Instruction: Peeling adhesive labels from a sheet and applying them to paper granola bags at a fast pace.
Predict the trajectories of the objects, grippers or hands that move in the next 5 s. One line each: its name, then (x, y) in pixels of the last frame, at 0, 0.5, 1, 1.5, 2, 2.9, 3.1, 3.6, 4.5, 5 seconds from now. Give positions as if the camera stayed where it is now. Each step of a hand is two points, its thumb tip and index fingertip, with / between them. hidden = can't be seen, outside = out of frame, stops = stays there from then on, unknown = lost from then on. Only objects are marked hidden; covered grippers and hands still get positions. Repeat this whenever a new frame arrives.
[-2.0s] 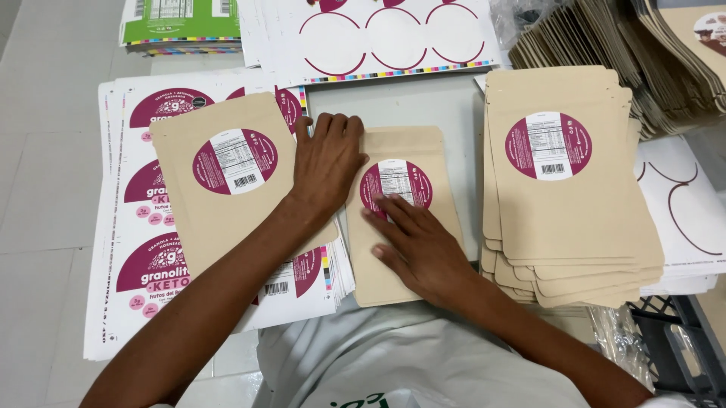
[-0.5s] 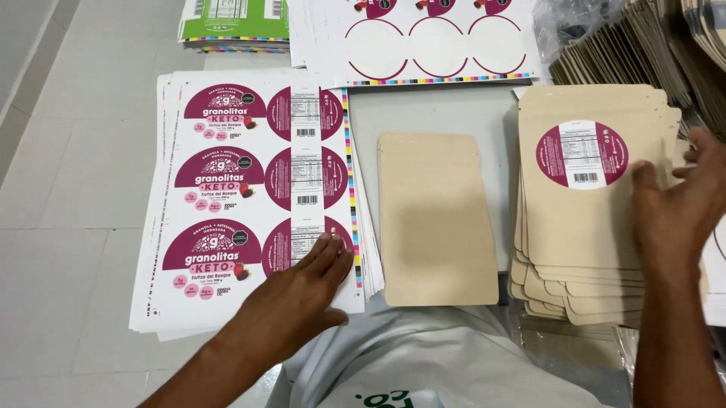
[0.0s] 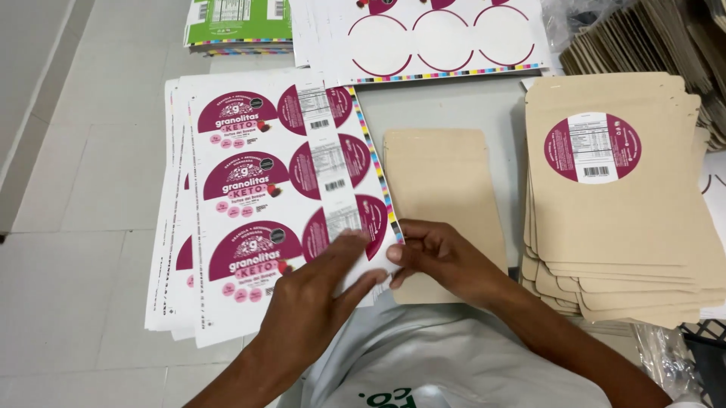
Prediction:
sheet of round magenta labels: (289, 206) (310, 206) (321, 202) (329, 219) (347, 198) (345, 178) (399, 61) (424, 27) stops
round magenta nutrition label: (345, 232) (333, 203) (544, 398) stops
round magenta nutrition label: (329, 165) (329, 165) (329, 165) (356, 192) (377, 402) (386, 391) stops
round magenta nutrition label: (314, 107) (314, 107) (314, 107) (314, 107) (314, 107) (285, 33) (150, 29) (372, 114) (434, 192) (437, 192)
left hand: (382, 282)/(372, 244) (297, 195)/(310, 194) (493, 355)/(509, 322) (367, 180)/(379, 185) outside/(398, 380) (217, 27)/(227, 65) (66, 27)/(90, 18) (327, 163)/(343, 150) (402, 174)/(399, 170) (396, 160)/(392, 138)
right hand: (387, 254)/(364, 249) (420, 246)/(405, 236) (406, 188)/(394, 180) (409, 219)/(394, 201) (416, 156)/(404, 158) (419, 151)/(415, 141) (472, 75)/(473, 76) (462, 84)/(424, 126) (459, 172)/(465, 176) (420, 239)/(404, 211)

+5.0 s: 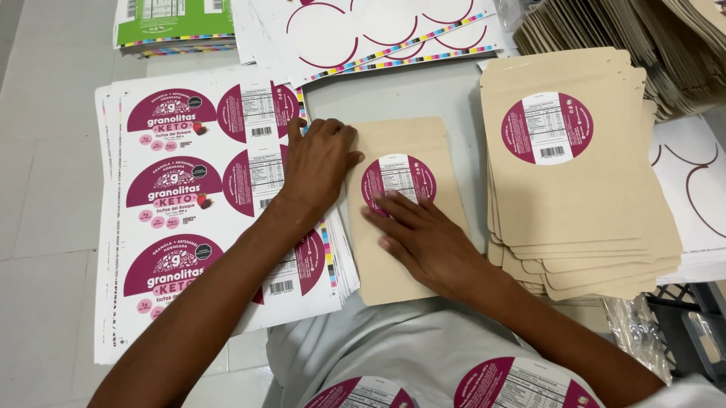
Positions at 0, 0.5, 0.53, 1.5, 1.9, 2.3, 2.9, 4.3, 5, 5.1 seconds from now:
round magenta nutrition label: (524, 388) (524, 388) (524, 388) (518, 380) (397, 228) (400, 187) (401, 187) (225, 186) stops
round magenta nutrition label: (361, 396) (361, 396) (361, 396) (361, 396) (361, 396) (361, 396) (361, 396) (362, 399) (404, 213) (403, 197)
round magenta nutrition label: (398, 187) (277, 127) (258, 132) (237, 161) (237, 161) (237, 161) (237, 161) hidden hidden hidden
kraft paper bag: (406, 211) (292, 153) (272, 159) (252, 185) stops
kraft paper bag: hidden (409, 208) (409, 208) (409, 208) (409, 208) (409, 212) (409, 211) (237, 208) stops
left hand: (357, 156)/(351, 134) (210, 68)/(200, 55) (189, 68)/(179, 55) (484, 345)/(483, 356) (361, 194)/(355, 202) (368, 164)/(360, 167) (361, 152)/(355, 128) (337, 397)/(340, 393) (366, 190)/(365, 185) (370, 176)/(367, 175)
right hand: (385, 236)/(368, 209) (444, 204)/(437, 179) (444, 204)/(435, 182) (422, 312)/(410, 320) (457, 197)/(424, 238) (427, 161)/(434, 172) (385, 220)/(368, 194) (381, 363)/(379, 369) (431, 182)/(435, 204) (431, 169)/(437, 185)

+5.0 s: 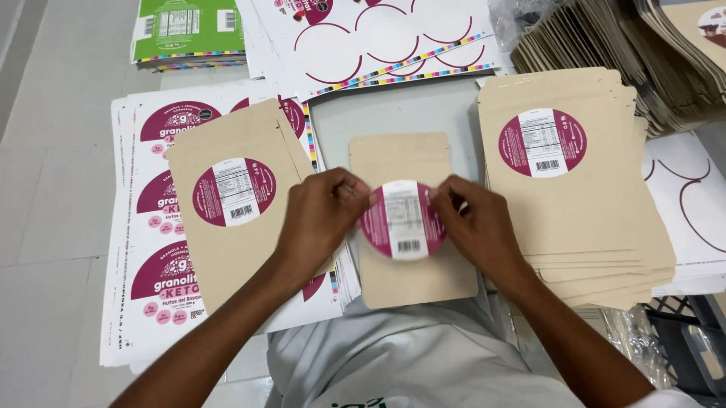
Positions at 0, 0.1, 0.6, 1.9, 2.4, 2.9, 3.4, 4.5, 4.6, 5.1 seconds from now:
round magenta nutrition label: (404, 220) (403, 205) (401, 198) (283, 170) (547, 129) (547, 129) (439, 154) (423, 157) (423, 155) (499, 145)
kraft paper bag: (410, 220) (410, 220) (410, 222) (299, 196) (565, 165) (565, 165) (452, 180) (435, 185) (434, 184) (511, 181)
stack of labeled kraft bags: (568, 193) (568, 193) (568, 193) (568, 193) (568, 193) (554, 184) (561, 188) (551, 194) (554, 193) (575, 184)
left hand: (368, 197)/(367, 193) (371, 185)/(369, 183) (366, 171)/(361, 152) (194, 151)/(184, 149) (328, 329)/(327, 252) (329, 326)/(319, 293) (439, 184)/(391, 137) (484, 204)/(440, 155) (488, 203)/(451, 153) (522, 164)/(438, 124)
right hand: (430, 190)/(435, 211) (430, 179)/(437, 194) (424, 173)/(436, 176) (333, 181)/(339, 163) (617, 135)/(646, 104) (480, 164)/(503, 129) (597, 138)/(612, 143) (523, 150)/(546, 160) (508, 160)/(542, 151) (612, 175)/(617, 141)

